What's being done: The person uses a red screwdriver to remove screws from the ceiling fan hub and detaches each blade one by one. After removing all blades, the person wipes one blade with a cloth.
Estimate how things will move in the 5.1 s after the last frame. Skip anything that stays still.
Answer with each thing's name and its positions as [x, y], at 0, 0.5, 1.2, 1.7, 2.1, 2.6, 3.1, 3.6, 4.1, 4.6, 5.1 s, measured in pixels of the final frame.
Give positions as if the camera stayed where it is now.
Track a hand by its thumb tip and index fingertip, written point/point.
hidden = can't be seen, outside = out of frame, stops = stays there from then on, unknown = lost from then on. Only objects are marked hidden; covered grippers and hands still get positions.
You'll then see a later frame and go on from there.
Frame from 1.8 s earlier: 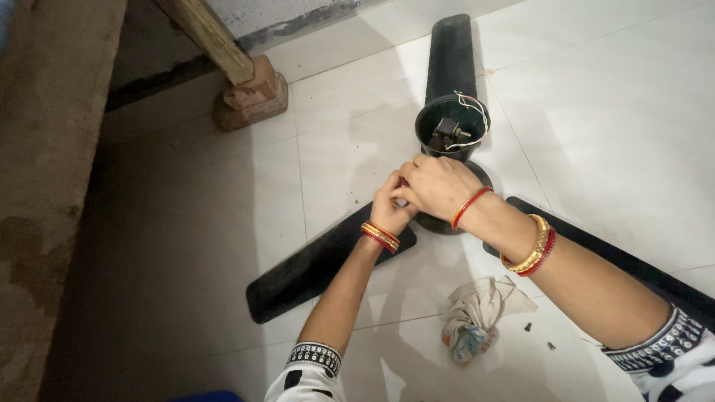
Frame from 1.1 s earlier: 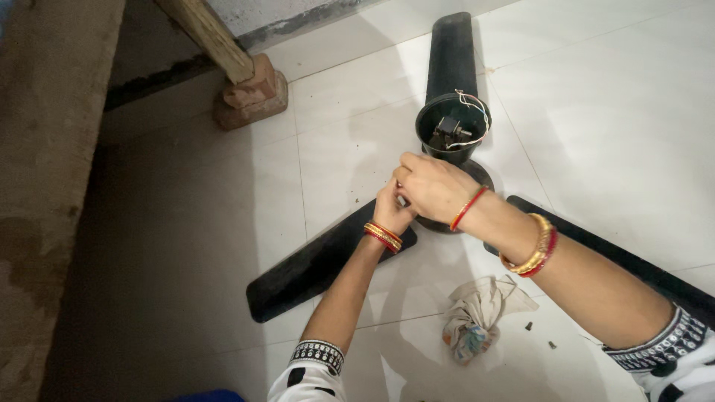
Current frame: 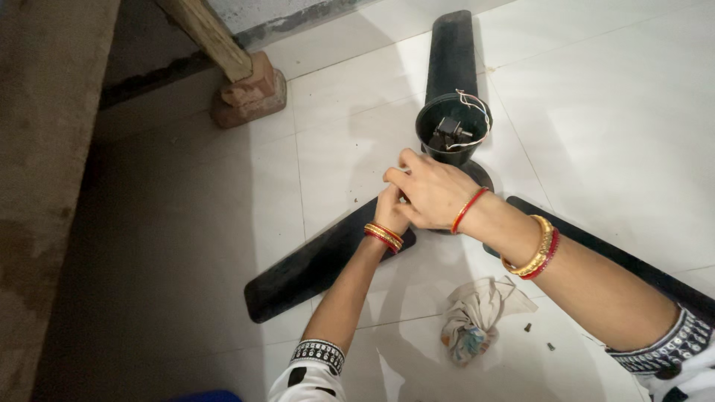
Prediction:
red-handled screwdriver: [401, 192] [407, 194] [420, 198] [439, 202] [503, 234] [477, 219] [410, 190] [411, 188] [410, 190] [402, 187] [399, 179]
small dark screw: hidden hidden hidden [424, 221] [465, 275] [522, 351] stops
left hand: [419, 200]/[413, 184] [428, 210]/[418, 190] [411, 218]/[410, 210] [416, 224]/[417, 214] [481, 293]/[478, 285] [469, 288]/[473, 282] [399, 206]/[403, 200] [403, 206]/[410, 195] stops
right hand: [403, 205]/[397, 184] [418, 200]/[409, 187] [438, 192]/[418, 189] [456, 195]/[440, 191] [512, 220]/[502, 213] [487, 208]/[482, 195] [415, 184]/[414, 176] [415, 184]/[412, 178] [417, 191]/[406, 184] [397, 193]/[387, 174] [393, 194]/[382, 169]

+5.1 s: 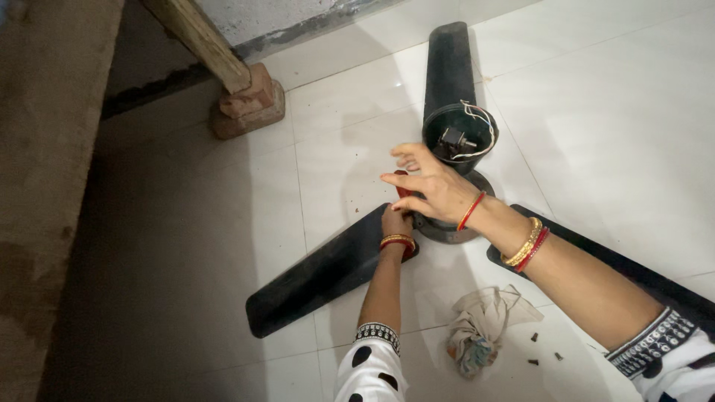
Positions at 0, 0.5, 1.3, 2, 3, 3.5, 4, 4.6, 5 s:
left hand: [408, 217]/[410, 206] [411, 215]/[410, 208] [394, 196]/[398, 173] [412, 196]/[407, 175] [414, 194]/[411, 186] [417, 195]/[414, 182] [417, 194]/[415, 183] [425, 204]/[425, 201] [420, 199]/[418, 188]
right hand: [398, 205]/[387, 180] [393, 200]/[384, 183] [394, 197]/[389, 185] [403, 192]/[387, 176] [384, 194]/[396, 184] [399, 203]/[390, 192] [395, 210]/[396, 189] [402, 197]/[402, 179] [408, 199]/[395, 192]

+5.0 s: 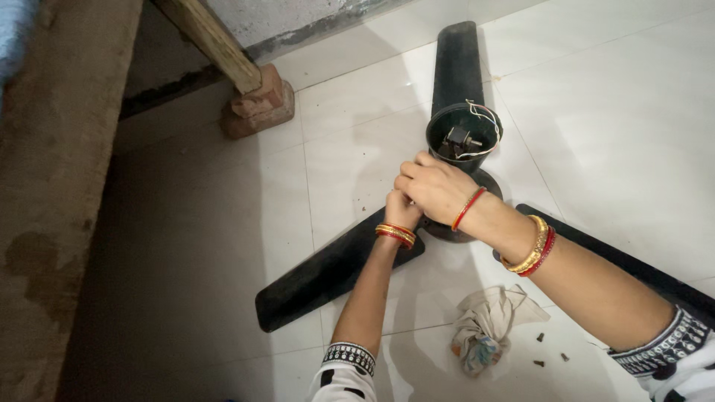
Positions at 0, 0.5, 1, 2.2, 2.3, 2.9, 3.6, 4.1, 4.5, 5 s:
red-handled screwdriver: hidden hidden hidden [426, 197] [427, 197] [477, 197] [548, 244] [532, 307] [518, 320] [519, 324]
black fan blade with gold motif: [618, 267] [618, 267] [618, 267] [618, 267] [618, 267] [618, 267] [618, 267] [618, 267] [618, 267] [681, 307]
small dark screw: hidden hidden hidden hidden hidden hidden hidden [515, 334] [515, 345] [515, 362]
left hand: [427, 198]/[425, 187] [424, 196]/[422, 182] [423, 197]/[423, 181] [404, 217]/[407, 204] [405, 216]/[410, 205] [407, 211]/[404, 209] [458, 251]/[452, 249] [509, 334]/[508, 328] [517, 343]/[509, 331] [502, 273]/[514, 250]
right hand: [415, 196]/[402, 189] [411, 199]/[398, 177] [407, 205]/[392, 169] [425, 196]/[412, 171] [426, 196]/[415, 172] [469, 203]/[464, 176] [563, 229]/[568, 225] [545, 321]/[554, 320] [549, 319]/[548, 323] [583, 303]/[554, 307]

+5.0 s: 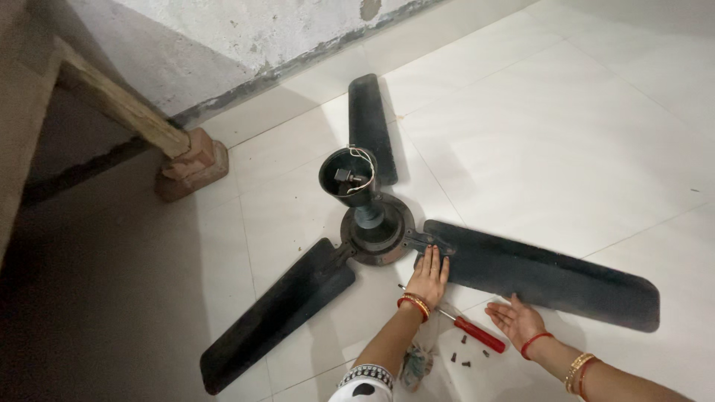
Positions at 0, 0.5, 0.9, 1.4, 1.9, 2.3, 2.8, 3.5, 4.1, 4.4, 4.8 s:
black fan blade with gold motif: [536, 276] [556, 239] [555, 167] [482, 152] [469, 161] [467, 161] [467, 158] [470, 158] [466, 172] stops
black fan blade with gold motif: [279, 314] [279, 314] [279, 314] [279, 314] [279, 314] [279, 314] [279, 314] [279, 314] [288, 315] [295, 313] [295, 314]
left hand: [440, 277]/[446, 255] [455, 245]/[454, 240] [453, 240]/[461, 227] [464, 223]/[459, 220] [474, 228]/[464, 231] [479, 229]/[466, 233] [480, 225]/[469, 232] [460, 231]/[452, 243] [356, 246]/[354, 244] [326, 253]/[314, 245] [332, 261]/[319, 254]
right hand: [513, 290]/[494, 299] [499, 265]/[492, 254] [494, 243]/[491, 236] [513, 206]/[516, 199] [514, 200]/[512, 196] [514, 198]/[512, 193] [514, 196]/[513, 192] [470, 213]/[474, 196] [393, 277]/[392, 266] [379, 282]/[383, 273] [374, 285]/[373, 275]

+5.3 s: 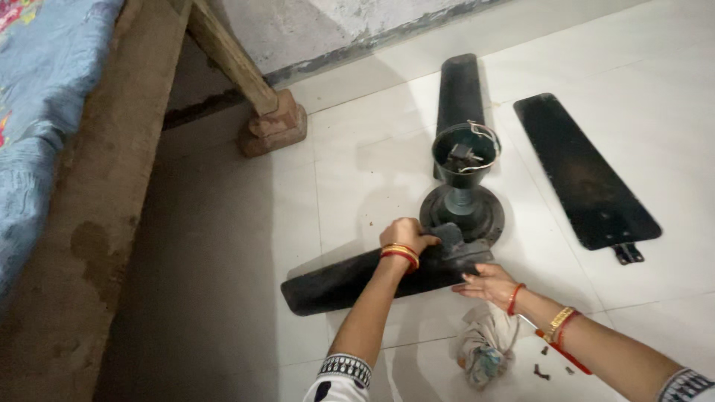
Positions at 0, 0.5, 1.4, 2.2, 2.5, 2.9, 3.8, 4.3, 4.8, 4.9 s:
black fan blade with gold motif: [380, 276] [491, 286] outside [589, 171] [579, 171] [575, 170] [581, 174] stops
left hand: [437, 242]/[421, 235] [545, 243]/[526, 235] outside [558, 235]/[567, 227] [555, 234]/[561, 229] [535, 234]/[541, 228] [463, 221]/[438, 202] [470, 217]/[440, 193] [469, 241]/[445, 221] [481, 273]/[473, 259]
right hand: [467, 276]/[466, 269] [569, 252]/[561, 248] outside [637, 216]/[634, 195] [622, 217]/[622, 206] [611, 213]/[610, 199] [488, 225]/[491, 214] [475, 250]/[477, 242] [498, 281]/[495, 281] [529, 322]/[532, 313]

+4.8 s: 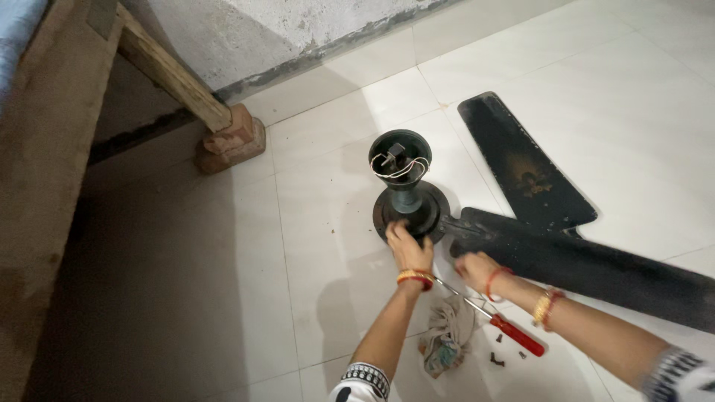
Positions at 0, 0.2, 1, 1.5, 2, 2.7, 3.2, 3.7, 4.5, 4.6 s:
red-handled screwdriver: [496, 320] [499, 315] [465, 221] [453, 203] [450, 205] [445, 211] [444, 211] [443, 207] [445, 203] [445, 210]
left hand: [429, 238]/[404, 220] [446, 268]/[437, 255] [448, 242]/[448, 235] [446, 222]/[449, 212] [445, 224]/[448, 214] [444, 227]/[442, 219] [442, 225]/[443, 218] [444, 222]/[441, 217] stops
right hand: [463, 274]/[460, 274] [493, 312]/[497, 303] [474, 217]/[470, 196] [453, 199]/[446, 179] [452, 202]/[442, 186] [446, 212]/[431, 194] [443, 203]/[430, 185] [445, 211]/[433, 193] [439, 210]/[437, 191] [441, 203]/[435, 189]

